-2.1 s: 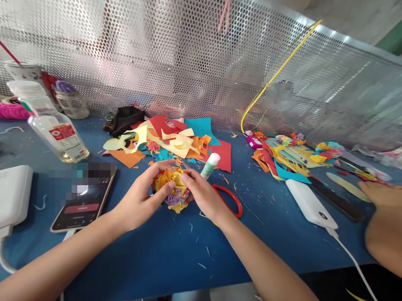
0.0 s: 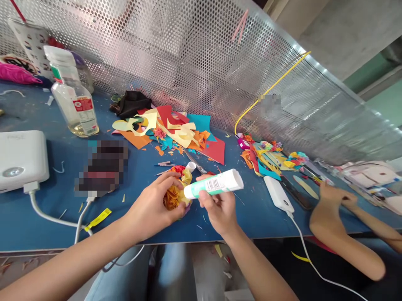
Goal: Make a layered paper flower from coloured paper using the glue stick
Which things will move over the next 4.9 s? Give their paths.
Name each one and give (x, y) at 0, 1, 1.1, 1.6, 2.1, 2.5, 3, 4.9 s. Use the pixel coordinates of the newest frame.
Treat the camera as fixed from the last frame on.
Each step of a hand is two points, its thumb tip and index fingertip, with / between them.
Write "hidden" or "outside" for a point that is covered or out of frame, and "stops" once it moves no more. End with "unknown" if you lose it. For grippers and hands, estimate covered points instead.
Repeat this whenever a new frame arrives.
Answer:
multicoloured layered paper flower: (176, 196) (175, 202) (174, 203) (174, 198) (177, 206) (179, 202) (179, 200) (201, 220)
white and green glue stick: (214, 185) (196, 210) (195, 212) (192, 208) (206, 172) (218, 152) (216, 153) (244, 157)
left hand: (184, 204)/(185, 193) (185, 215)/(186, 185) (185, 216)/(186, 185) (183, 208)/(183, 186) (186, 199)/(189, 195) (192, 221)/(189, 189) (189, 212)/(190, 187) (217, 204)/(249, 190)
right hand: (198, 192)/(195, 182) (184, 211)/(178, 192) (183, 212)/(177, 194) (185, 199)/(184, 188) (210, 173)/(203, 160) (220, 161)/(216, 142) (213, 161)/(208, 152) (203, 187)/(189, 164)

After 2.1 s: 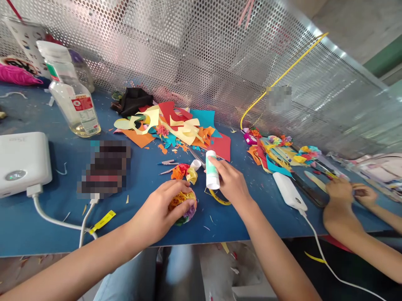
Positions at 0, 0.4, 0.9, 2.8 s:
multicoloured layered paper flower: (183, 207) (185, 203) (185, 201) (210, 226)
white and green glue stick: (212, 170) (224, 148) (222, 150) (258, 154)
left hand: (192, 200)/(195, 195) (199, 224)/(195, 189) (196, 213)/(196, 187) (228, 209)/(266, 194)
right hand: (216, 171)/(208, 157) (226, 157)/(222, 138) (219, 158)/(213, 149) (210, 188)/(194, 163)

